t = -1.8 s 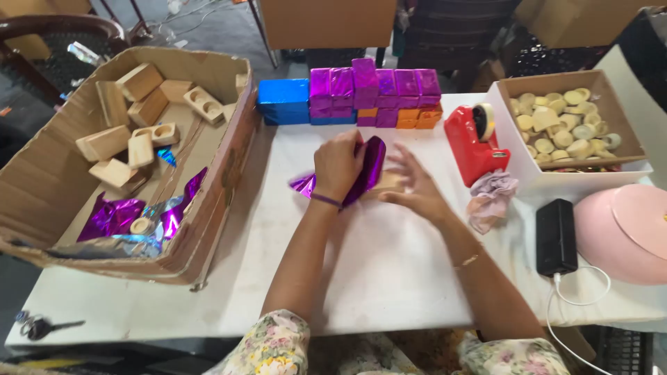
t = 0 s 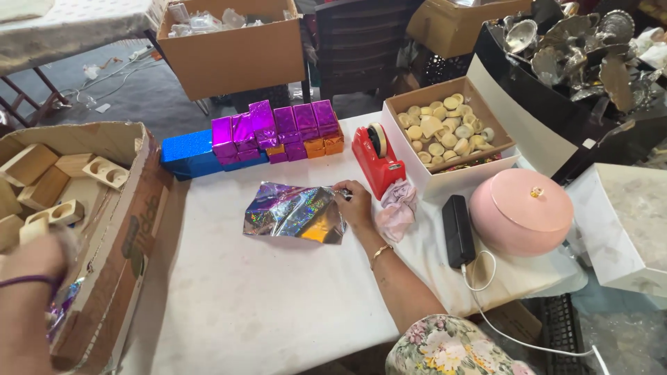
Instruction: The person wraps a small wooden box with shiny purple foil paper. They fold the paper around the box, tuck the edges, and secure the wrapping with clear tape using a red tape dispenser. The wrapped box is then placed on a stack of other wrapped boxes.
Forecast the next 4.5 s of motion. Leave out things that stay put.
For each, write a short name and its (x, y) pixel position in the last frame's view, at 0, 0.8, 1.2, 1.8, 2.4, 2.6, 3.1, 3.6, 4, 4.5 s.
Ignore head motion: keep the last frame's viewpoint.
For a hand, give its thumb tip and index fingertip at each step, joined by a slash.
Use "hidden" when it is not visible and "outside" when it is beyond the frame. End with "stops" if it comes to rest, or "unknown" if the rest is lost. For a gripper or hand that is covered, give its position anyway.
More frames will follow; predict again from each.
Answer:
purple foil sheet with silver back: (295, 213) (299, 212) (299, 212) (298, 214) (267, 208) (238, 210) (252, 214) (285, 211) (296, 225) (299, 224)
small wooden box: (301, 219) (301, 219) (301, 219) (301, 219) (301, 219) (298, 218) (330, 198) (335, 198) (299, 209) (298, 217)
purple foil sheet with silver back: (65, 300) (51, 318) (55, 311) (64, 292) stops
left hand: (42, 234)/(36, 247) (93, 253)/(95, 265) (95, 250)/(81, 257) (252, 207)/(234, 184) (294, 216)/(296, 198) (254, 210)/(262, 193) (289, 239)/(283, 226) (315, 238)/(297, 205) (323, 249)/(308, 213) (298, 248)/(273, 203)
right hand: (335, 193)/(335, 188) (340, 190)/(338, 181) (338, 190)/(339, 180) (327, 196)/(344, 170) (319, 193)/(322, 176) (302, 233)/(303, 194) (330, 212)/(343, 190) (337, 215)/(351, 192) (308, 228)/(310, 203) (308, 234)/(310, 209)

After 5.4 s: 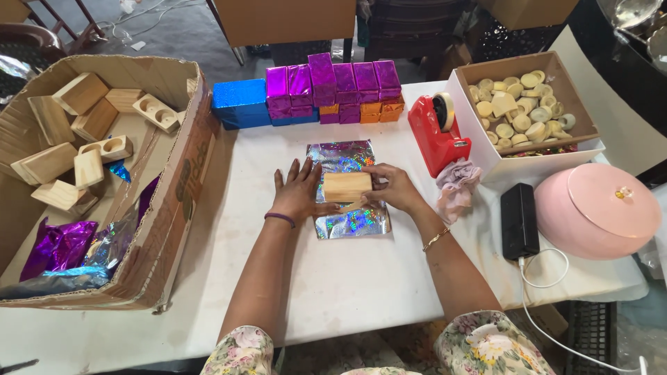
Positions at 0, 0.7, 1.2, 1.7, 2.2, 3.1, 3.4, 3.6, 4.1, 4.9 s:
purple foil sheet with silver back: (348, 191) (348, 179) (352, 186) (343, 186) (342, 181) (349, 190) (349, 191) (349, 181) (350, 179) (349, 170)
left hand: (339, 214)/(318, 164) (338, 210)/(319, 156) (350, 236)/(360, 182) (348, 203)/(345, 158) (344, 197)/(341, 162) (372, 166)/(358, 140) (352, 212)/(360, 164) (347, 203)/(355, 153) (361, 205)/(351, 147) (342, 167)/(341, 160)
right hand: (364, 196)/(361, 170) (366, 197)/(362, 170) (386, 166)/(375, 157) (376, 180)/(375, 150) (376, 185)/(369, 158) (374, 180)/(376, 159) (376, 183)/(375, 159) (371, 200)/(373, 153) (371, 207)/(367, 158) (382, 179)/(375, 149)

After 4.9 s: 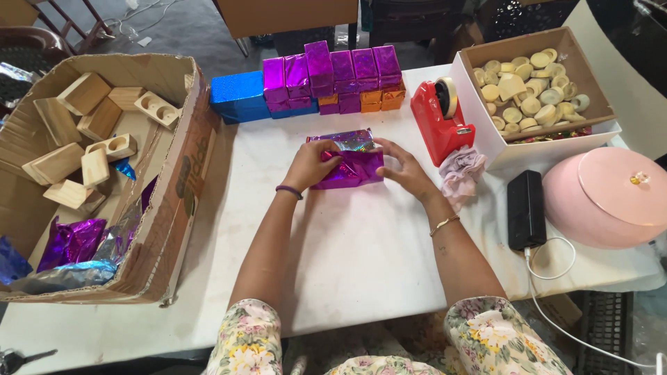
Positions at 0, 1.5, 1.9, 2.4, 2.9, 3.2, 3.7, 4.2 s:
left hand: (339, 159)/(338, 152) (338, 160)/(338, 146) (337, 162)/(338, 150) (320, 147)/(310, 145) (316, 183)/(312, 153) (329, 163)/(319, 144) (346, 191)/(339, 170) (341, 199)/(337, 174)
right hand: (378, 170)/(372, 140) (347, 190)/(344, 152) (347, 192)/(343, 150) (347, 191)/(350, 164) (348, 194)/(350, 165) (349, 193)/(351, 166) (354, 194)/(351, 165) (354, 197)/(354, 168)

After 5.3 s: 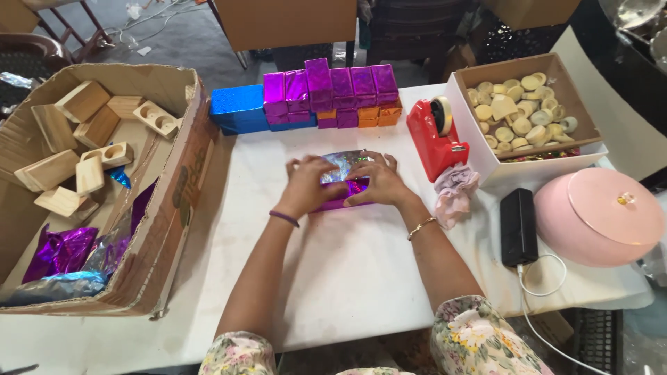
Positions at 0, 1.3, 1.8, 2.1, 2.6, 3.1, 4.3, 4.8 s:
small wooden box: (346, 192) (347, 196) (351, 198) (346, 194) (349, 192) (348, 193) (349, 195) (350, 205)
piece of clear tape: hidden hidden hidden hidden hidden (461, 137) (451, 163) (355, 187)
left hand: (336, 184)/(333, 166) (341, 208)/(336, 188) (344, 211)/(341, 189) (343, 210)/(339, 186) (344, 211)/(340, 186) (343, 211)/(339, 186) (345, 213)/(340, 191) (344, 220)/(344, 195)
right hand: (348, 208)/(349, 182) (408, 277)/(397, 227) outside/(383, 336) (375, 181)/(376, 178) (459, 140)/(467, 139) (466, 136)/(467, 138) (452, 158)/(454, 157) (361, 189)/(360, 188)

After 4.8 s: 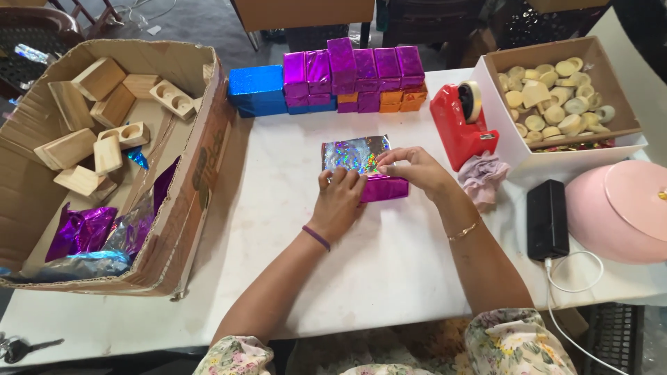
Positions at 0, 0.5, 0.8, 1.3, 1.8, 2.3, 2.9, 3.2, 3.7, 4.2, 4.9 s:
small wooden box: (368, 189) (369, 191) (370, 192) (372, 186) (366, 181) (358, 183) (359, 180) (361, 181) (365, 179) (360, 178) (366, 174)
left hand: (363, 203)/(365, 177) (359, 197)/(363, 178) (357, 197)/(363, 178) (364, 200)/(365, 174) (365, 184)/(354, 163) (349, 151)/(348, 146) (350, 142)/(342, 140) (357, 154)/(356, 146) (366, 181)/(367, 179) (375, 195)/(373, 184) (362, 182)/(363, 177)
right hand: (382, 172)/(381, 171) (375, 175)/(372, 173) (373, 176)/(371, 175) (398, 154)/(401, 154) (399, 150)/(401, 144) (396, 155)/(399, 137) (380, 201)/(375, 158) (380, 199)/(383, 142) (381, 197)/(382, 138) (382, 190)/(377, 170) (382, 177)/(383, 173)

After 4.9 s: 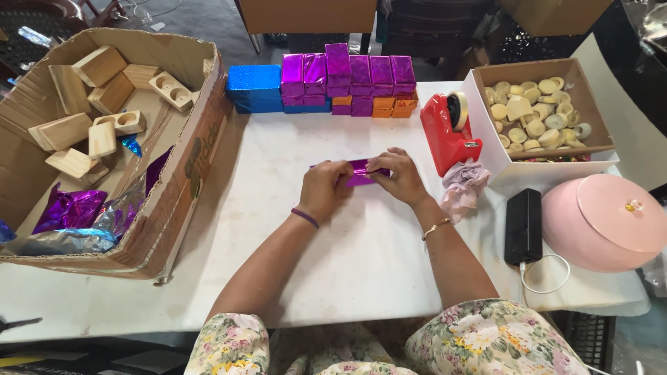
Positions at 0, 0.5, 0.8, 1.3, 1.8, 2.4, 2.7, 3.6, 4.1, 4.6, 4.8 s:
piece of clear tape: hidden hidden hidden hidden hidden hidden (471, 130) (488, 141) (399, 152) (363, 151) (365, 150)
left hand: (348, 178)/(349, 173) (346, 159)/(348, 159) (347, 177)/(344, 170) (344, 177)/(344, 165) (345, 177)/(347, 161) (342, 175)/(347, 163) stops
right hand: (369, 175)/(370, 171) (363, 176)/(366, 161) (365, 172)/(366, 160) (364, 171)/(364, 161) (377, 155)/(379, 153) (472, 133)/(479, 132) (471, 131)/(479, 133) (480, 151)/(496, 138) (405, 151)/(406, 145) (365, 152)/(362, 145) (367, 150)/(365, 147)

